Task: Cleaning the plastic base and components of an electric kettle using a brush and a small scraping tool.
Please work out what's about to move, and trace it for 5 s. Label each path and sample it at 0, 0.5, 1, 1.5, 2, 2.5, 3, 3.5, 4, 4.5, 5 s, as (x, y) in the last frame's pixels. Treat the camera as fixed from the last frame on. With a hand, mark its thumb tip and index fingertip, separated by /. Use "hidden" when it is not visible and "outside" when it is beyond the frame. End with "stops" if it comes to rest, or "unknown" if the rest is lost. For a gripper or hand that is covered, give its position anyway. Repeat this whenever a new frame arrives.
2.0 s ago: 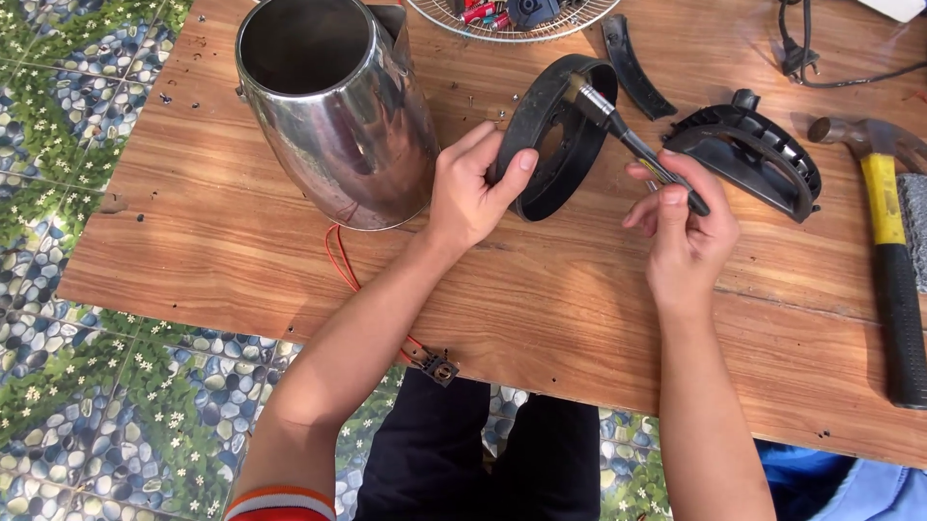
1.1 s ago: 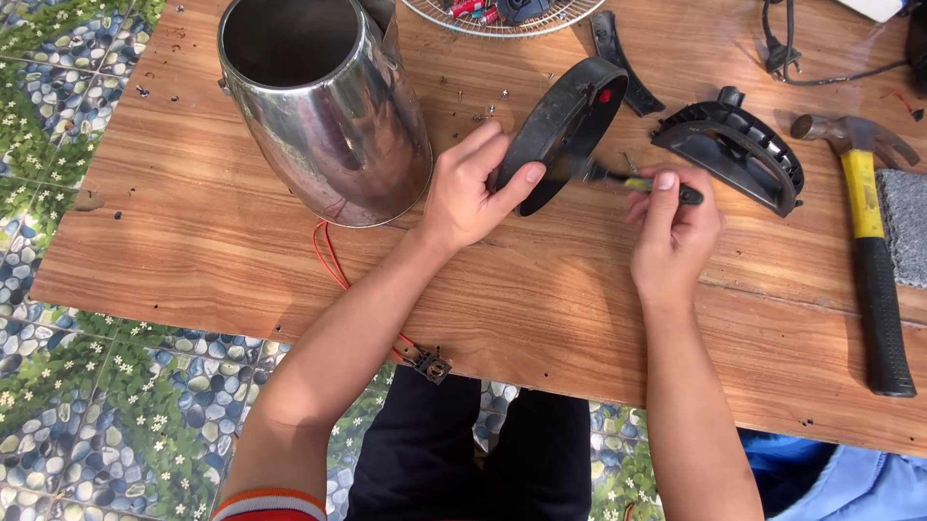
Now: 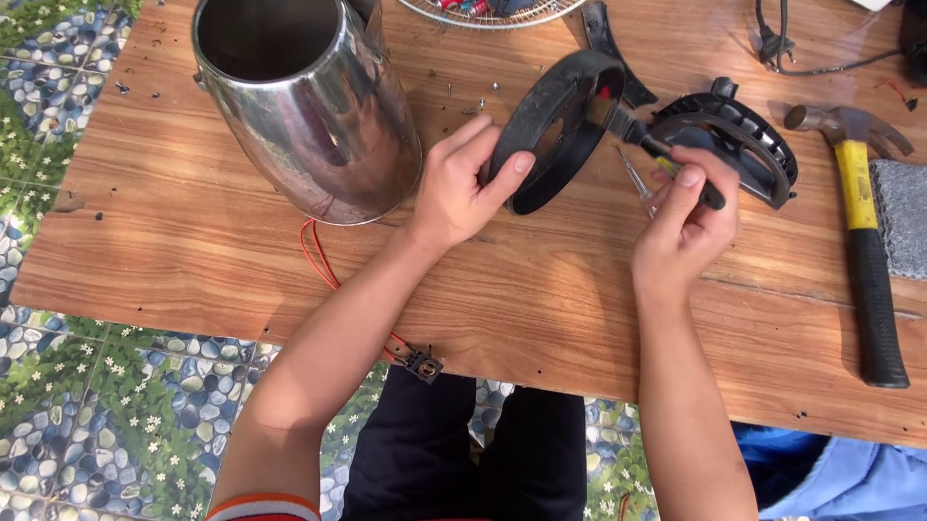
paintbrush with black and yellow handle: (652, 148) (653, 143) (660, 152) (661, 143) (653, 128) (631, 152) (607, 194) (683, 145) (653, 159) (641, 163) (660, 150)
left hand: (524, 154)/(504, 168) (526, 146)/(497, 170) (530, 148)/(501, 168) (521, 141)/(505, 162) (525, 142)/(506, 160) (525, 148)/(512, 160) (518, 142)/(508, 153) (530, 152)/(515, 156) (523, 145)/(512, 152) (527, 149)/(512, 150) (517, 149)/(500, 164)
right hand: (700, 168)/(677, 151) (704, 167)/(677, 148) (704, 167)/(679, 152) (712, 165)/(691, 145) (703, 171)/(679, 143) (709, 177)/(669, 157) (672, 168)/(636, 181) (741, 167)/(715, 153) (706, 168)/(675, 160) (688, 167)/(653, 180) (717, 175)/(690, 179)

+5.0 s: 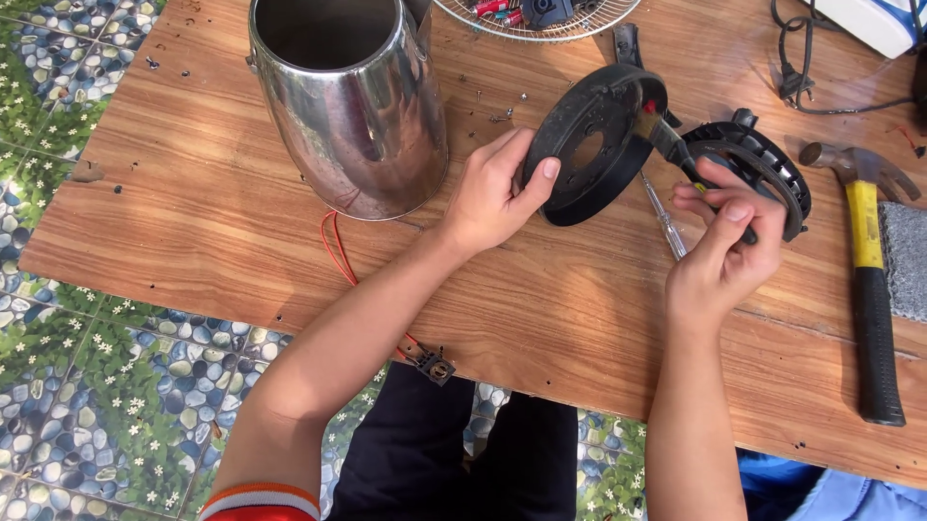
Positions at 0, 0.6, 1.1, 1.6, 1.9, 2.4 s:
round black plastic kettle base: (595, 143) (594, 144) (597, 131) (596, 127) (599, 125) (607, 135)
paintbrush with black and yellow handle: (691, 174) (663, 168) (647, 185) (701, 162) (653, 186) (845, 134)
left hand: (553, 160)/(531, 173) (560, 170)/(533, 175) (561, 164)/(532, 175) (557, 165)/(548, 135) (555, 160)/(543, 137) (559, 158)/(551, 156)
right hand: (746, 203)/(717, 204) (677, 213)/(673, 193) (719, 209)/(681, 195) (749, 197)/(726, 184) (738, 213)/(699, 195) (830, 234)/(857, 189)

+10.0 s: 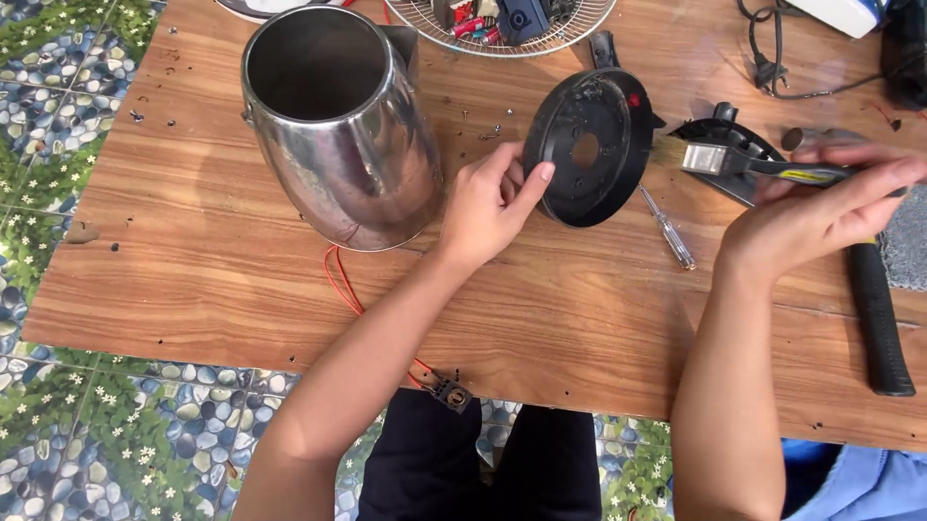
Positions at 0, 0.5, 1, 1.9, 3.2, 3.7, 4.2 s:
round black plastic kettle base: (588, 146) (579, 152) (578, 147) (595, 157) (607, 148) (617, 158) (611, 150)
paintbrush with black and yellow handle: (768, 168) (680, 159) (626, 163) (724, 161) (577, 161) (584, 165) (612, 143)
left hand: (547, 169)/(538, 163) (530, 162)/(525, 165) (527, 163)/(523, 163) (539, 173)/(534, 158) (560, 191)/(546, 151) (573, 196)/(591, 150) (576, 181)/(570, 122)
right hand: (913, 173)/(834, 164) (709, 162)/(682, 170) (627, 192)/(605, 178) (817, 179)/(776, 169) (594, 193)/(593, 210) (594, 190)/(594, 211) (620, 179)/(614, 202)

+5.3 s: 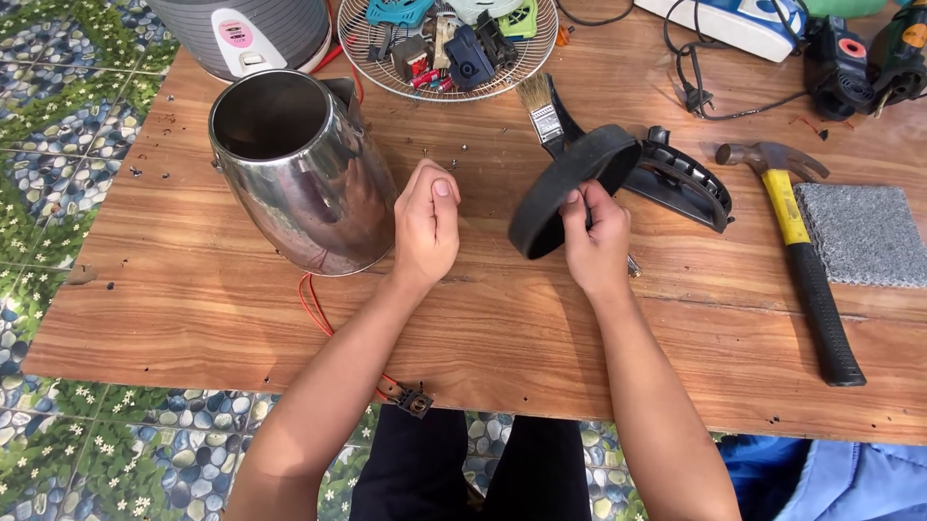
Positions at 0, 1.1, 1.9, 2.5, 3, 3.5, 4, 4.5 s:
round black plastic kettle base: (574, 188) (518, 163) (515, 162) (509, 153) stops
paintbrush with black and yellow handle: (559, 146) (570, 179) (579, 153) (541, 170) (570, 148) (538, 192) (562, 165) (587, 157)
left hand: (436, 178)/(455, 203) (485, 189)/(470, 163) (481, 188)/(466, 163) (473, 186)/(461, 156) (479, 189)/(465, 158) (473, 184)/(460, 146) (488, 193)/(469, 151) (482, 189)/(467, 150)
right hand: (576, 193)/(565, 213) (600, 176)/(594, 170) (610, 170)/(604, 161) (574, 190)/(559, 174) (596, 171)/(588, 158) (600, 182)/(568, 181) (588, 174)/(579, 161) (617, 169)/(599, 161)

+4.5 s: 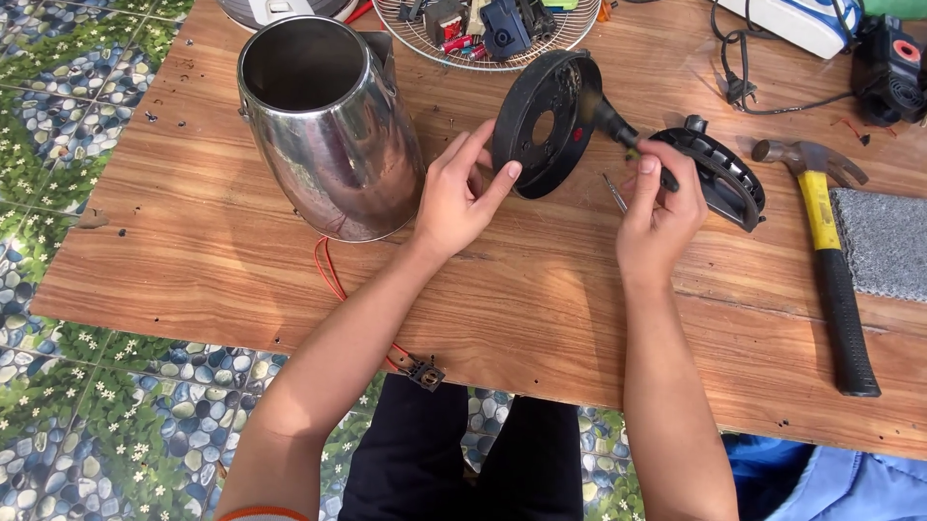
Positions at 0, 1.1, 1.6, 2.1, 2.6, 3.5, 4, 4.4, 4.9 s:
round black plastic kettle base: (546, 124) (538, 124) (540, 128) (543, 138) (556, 170) (554, 176) (551, 183) (549, 184) (558, 159)
paintbrush with black and yellow handle: (627, 139) (616, 135) (596, 135) (622, 142) (724, 118) (717, 127) (631, 137) (622, 141) (769, 163)
left hand: (511, 165)/(498, 122) (505, 163)/(487, 125) (505, 164)/(488, 124) (505, 168)/(497, 126) (517, 179)/(504, 134) (545, 238)/(542, 227) (538, 239)/(535, 235) (538, 240)/(535, 235) (548, 204)/(537, 197)
right hand: (659, 154)/(639, 144) (654, 158)/(636, 146) (625, 165)/(612, 150) (655, 164)/(647, 151) (742, 174)/(744, 146) (656, 157)/(669, 125) (582, 178)/(593, 183) (578, 182)/(587, 186) (694, 158)/(698, 146)

